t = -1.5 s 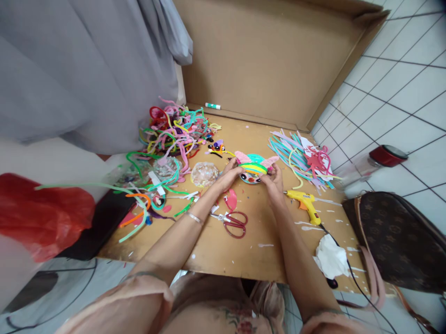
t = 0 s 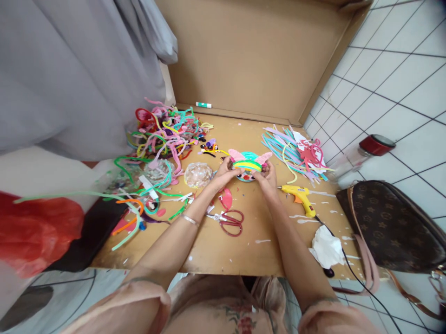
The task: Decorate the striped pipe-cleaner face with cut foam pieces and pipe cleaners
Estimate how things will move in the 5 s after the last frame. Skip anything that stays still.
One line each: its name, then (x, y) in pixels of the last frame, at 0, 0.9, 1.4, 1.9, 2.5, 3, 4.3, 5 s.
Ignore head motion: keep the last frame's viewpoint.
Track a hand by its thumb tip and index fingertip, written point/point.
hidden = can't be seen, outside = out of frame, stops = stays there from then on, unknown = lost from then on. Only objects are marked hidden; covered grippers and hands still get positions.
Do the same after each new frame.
yellow hot glue gun: (300, 196) (300, 196) (300, 196) (300, 196) (299, 192) (298, 172) (272, 161) (272, 161)
right hand: (251, 169)/(263, 159) (253, 168)/(264, 160) (253, 168)/(264, 160) (257, 169)/(266, 160) (296, 198)/(303, 202) (288, 180)/(299, 185) (271, 169)/(280, 165) (271, 168)/(278, 167)

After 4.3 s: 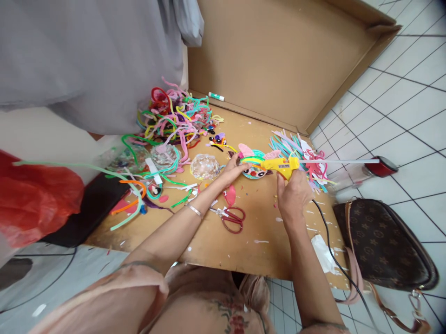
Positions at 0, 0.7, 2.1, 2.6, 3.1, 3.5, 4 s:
yellow hot glue gun: (283, 166) (284, 166) (308, 205) stops
right hand: (280, 173)/(289, 171) (281, 173)/(287, 173) (288, 184)/(304, 178) (256, 168)/(276, 150) (255, 169)/(271, 152) stops

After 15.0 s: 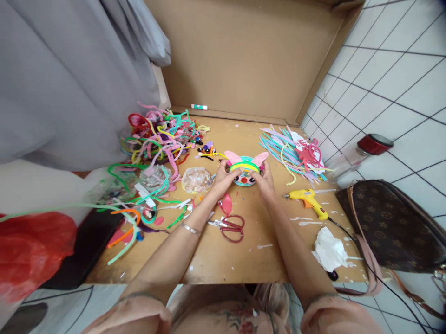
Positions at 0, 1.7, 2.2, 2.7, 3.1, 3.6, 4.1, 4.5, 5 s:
right hand: (248, 171)/(257, 157) (248, 167)/(258, 157) (251, 165)/(258, 158) (261, 161)/(262, 157) (264, 166)/(266, 162) (257, 166)/(261, 161) (260, 164)/(262, 163) stops

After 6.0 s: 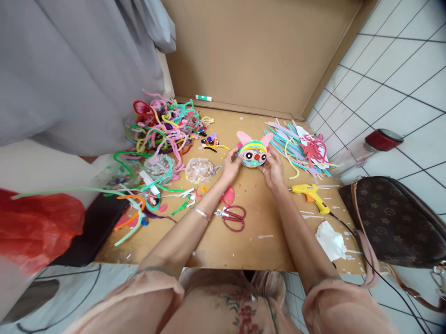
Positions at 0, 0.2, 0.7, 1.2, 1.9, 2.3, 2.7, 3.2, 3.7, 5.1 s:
red-handled scissors: (231, 216) (231, 216) (231, 216) (231, 216) (231, 216) (231, 216) (231, 216) (231, 216) (231, 216) (253, 211)
left hand: (244, 155)/(240, 150) (244, 159)/(240, 152) (239, 163)/(238, 155) (239, 160)/(237, 153) (239, 161)/(235, 153) (235, 161)/(230, 151) (225, 178)/(232, 173) (227, 211)/(235, 212) (225, 211)/(233, 211) (207, 211)/(213, 208)
right hand: (266, 154)/(269, 152) (266, 158)/(270, 154) (266, 160)/(271, 155) (265, 159)/(270, 154) (268, 158)/(271, 154) (272, 159)/(274, 155) (288, 201)/(289, 190) (320, 209)/(317, 203) (294, 209)/(295, 198) (260, 216)/(251, 207)

